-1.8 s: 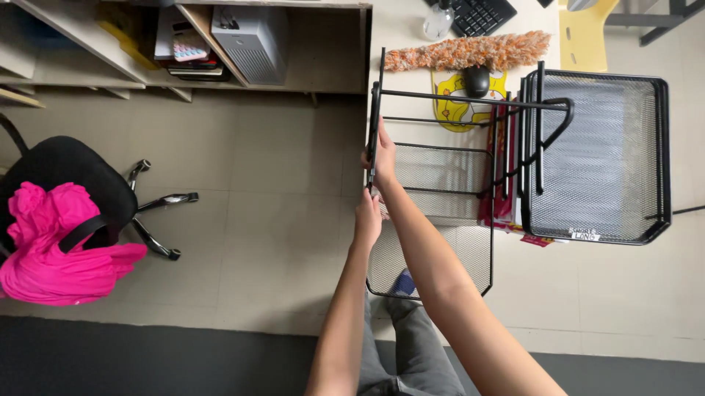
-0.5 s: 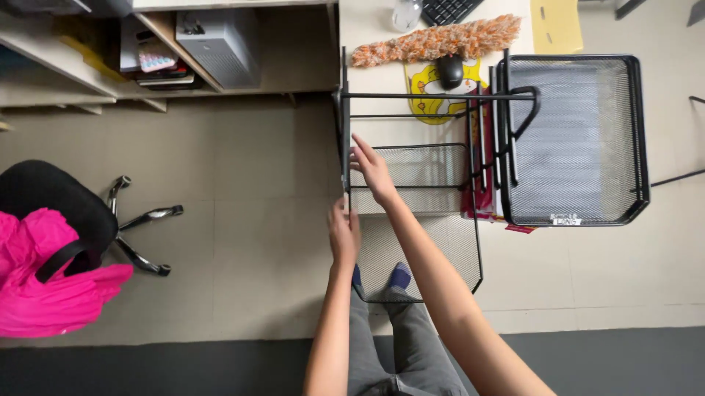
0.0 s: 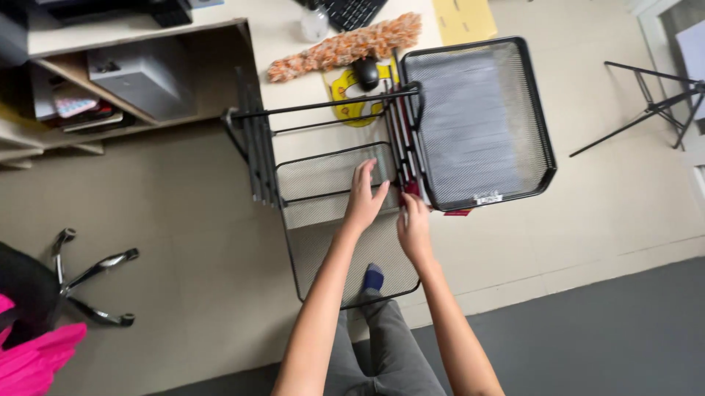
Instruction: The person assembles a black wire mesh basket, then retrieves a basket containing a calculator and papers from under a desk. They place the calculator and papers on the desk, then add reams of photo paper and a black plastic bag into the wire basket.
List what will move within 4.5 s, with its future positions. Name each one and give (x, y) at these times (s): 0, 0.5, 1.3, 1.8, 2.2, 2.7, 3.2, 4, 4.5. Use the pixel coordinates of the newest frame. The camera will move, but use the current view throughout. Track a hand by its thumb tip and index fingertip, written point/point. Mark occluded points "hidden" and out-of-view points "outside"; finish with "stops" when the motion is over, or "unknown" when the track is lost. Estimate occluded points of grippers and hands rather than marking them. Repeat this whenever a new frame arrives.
left hand: (387, 182)/(375, 158) (414, 158)/(388, 117) (415, 148)/(389, 110) (337, 202)/(337, 191) (289, 223)/(274, 212) (286, 208)/(271, 189) (293, 214)/(273, 193) (292, 216)/(281, 198) (314, 222)/(314, 210)
right hand: (404, 212)/(406, 193) (401, 207)/(404, 198) (403, 215)/(403, 212) (381, 229)/(382, 212) (283, 165)/(277, 158) (266, 151)/(268, 135) (267, 149)/(264, 134) (268, 154)/(268, 138) (380, 198)/(377, 184)

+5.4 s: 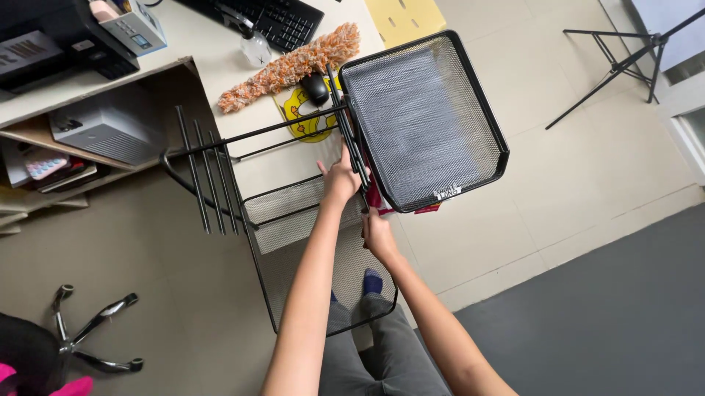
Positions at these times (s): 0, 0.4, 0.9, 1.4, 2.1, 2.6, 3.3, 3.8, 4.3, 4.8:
black wire tray rack frame: (275, 154) (279, 157) (270, 154) (277, 172) stops
plain black mesh tray: (317, 259) (320, 257) (338, 288) (337, 293) (413, 261) (487, 168) (447, 123) (443, 129) (449, 131) (471, 166)
black mesh tray with white label: (423, 122) (423, 122) (423, 122) (423, 122) (423, 122) (423, 122) (423, 122) (423, 122) (439, 140) (462, 171)
left hand: (369, 169)/(339, 134) (366, 170)/(343, 133) (362, 165)/(338, 134) (322, 229)/(306, 211) (333, 273)/(321, 252) (407, 167)/(397, 147) (388, 148)/(373, 125) (400, 162)/(371, 140) (398, 173)/(375, 166) (408, 202)/(390, 184)
right hand: (362, 216)/(367, 214) (364, 221)/(367, 222) (380, 253)/(384, 254) (378, 259)/(381, 258) (487, 225)/(485, 214) (561, 190)/(551, 187) (510, 133)/(512, 117) (492, 139)/(481, 139) (499, 138)/(489, 139) (525, 191)/(513, 187)

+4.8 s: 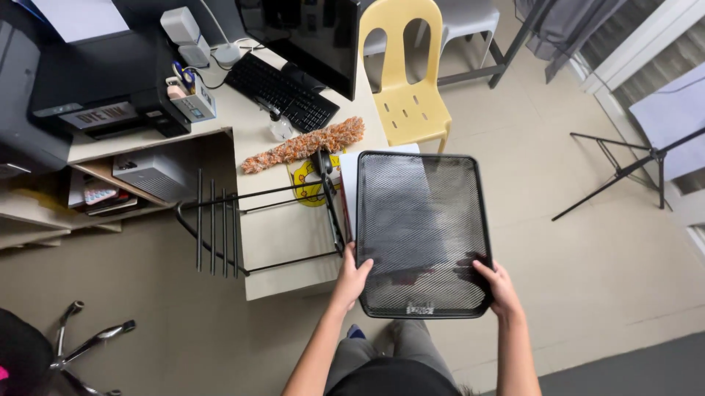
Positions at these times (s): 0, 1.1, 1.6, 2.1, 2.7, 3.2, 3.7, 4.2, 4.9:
black wire tray rack frame: (268, 218) (268, 218) (265, 236) (310, 166) (536, 119) (584, 101) (535, 55) (503, 40) (422, 66)
plain black mesh tray: (423, 234) (239, 277) (224, 306) (222, 278) (463, 157) (464, 110) (436, 103) (424, 112) (416, 111)
black mesh tray with white label: (423, 238) (248, 272) (233, 299) (228, 271) (455, 162) (459, 117) (434, 110) (424, 117) (416, 114)
left hand: (370, 259)/(358, 241) (218, 355)/(212, 326) (208, 392)/(203, 362) outside/(200, 359) (410, 223)/(410, 197) (443, 155)/(437, 144) (426, 134)/(418, 130) (431, 141)/(417, 140) (417, 140)/(414, 143)
right hand: (474, 263)/(466, 258) (330, 209)/(341, 183) (309, 216)/(308, 205) (388, 194)/(404, 183) (608, 146)/(638, 135) (629, 98)/(644, 91) (578, 53)/(591, 39) (542, 30)/(548, 19) (455, 56)/(460, 49)

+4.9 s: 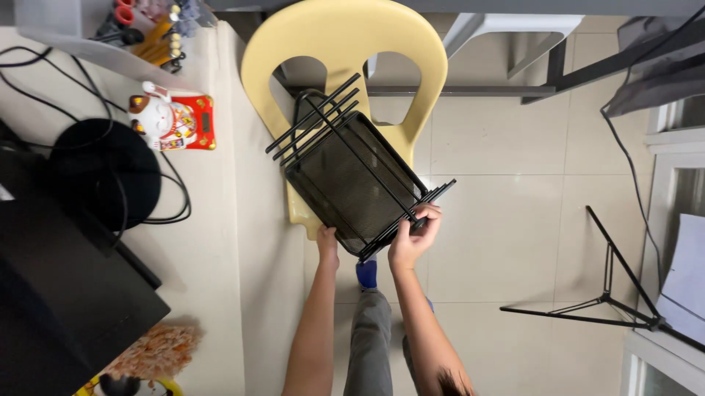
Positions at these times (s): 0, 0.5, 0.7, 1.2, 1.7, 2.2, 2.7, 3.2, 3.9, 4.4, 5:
black wire tray rack frame: (358, 167) (333, 178) (329, 190) (323, 214) (323, 257) (323, 257) (323, 257) hidden hidden hidden hidden
plain black mesh tray: (355, 181) (334, 187) (334, 195) (340, 221) (340, 221) (340, 221) (340, 221) hidden hidden hidden hidden
black mesh tray with white label: (355, 184) (334, 189) (333, 198) (340, 225) (340, 225) (340, 225) (340, 225) hidden hidden hidden hidden
left hand: (333, 226)/(332, 222) (330, 236)/(331, 235) (322, 238)/(322, 235) (302, 264)/(295, 246) outside outside outside outside outside outside outside
right hand: (405, 217)/(418, 217) (365, 232)/(384, 224) (352, 248)/(381, 228) (345, 299)/(377, 277) outside outside outside outside outside outside outside

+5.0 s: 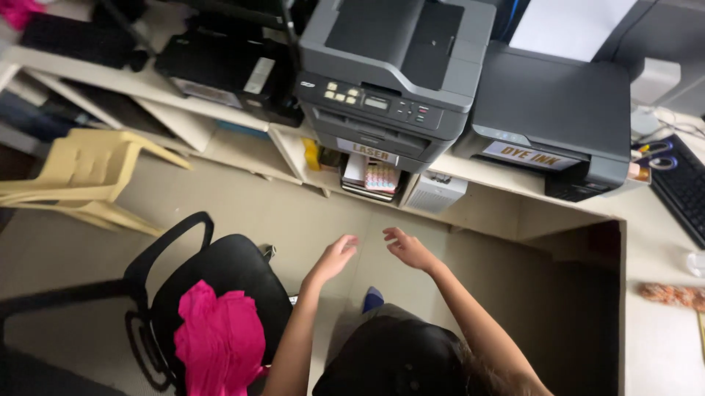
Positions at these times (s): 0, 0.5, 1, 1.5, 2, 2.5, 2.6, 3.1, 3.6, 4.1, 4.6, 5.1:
left hand: (354, 247)/(356, 238) (343, 216)/(346, 211) (348, 199)/(346, 190) (349, 190)/(351, 188) (349, 187)/(351, 187) (348, 190)/(351, 191) (348, 191)/(352, 192) (349, 197)/(350, 196) (350, 196)/(352, 198) (351, 197)/(351, 201) (349, 200)/(348, 202) (340, 202)/(338, 202)
right hand: (389, 245)/(384, 230) (378, 221)/(377, 211) (392, 207)/(399, 202) (389, 200)/(397, 196) (387, 196)/(383, 196) (390, 200)/(387, 199) (390, 203)/(386, 202) (386, 208)/(388, 208) (389, 207)/(390, 208) (389, 207)/(388, 204) (388, 213)/(386, 212) (391, 217)/(391, 215)

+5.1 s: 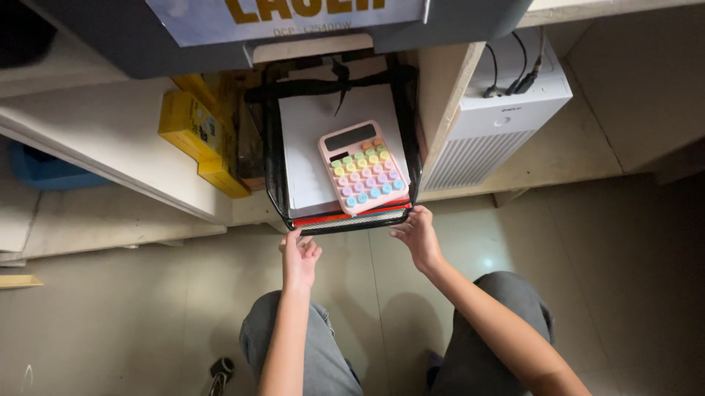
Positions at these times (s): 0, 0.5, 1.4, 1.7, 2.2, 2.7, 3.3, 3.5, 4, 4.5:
black wire basket with papers and pastel calculator: (342, 145) (339, 146) (351, 150) (353, 152) (353, 151) (347, 171) (343, 179) (348, 188) (340, 192) (344, 203)
left hand: (300, 229)/(296, 232) (297, 226)/(301, 233) (299, 236)/(302, 235) (292, 243)/(298, 240) (265, 226)/(292, 215) (272, 226)/(287, 217) (273, 228)/(289, 220) (280, 235)/(293, 231) (288, 235)/(301, 230) (291, 242)/(304, 231)

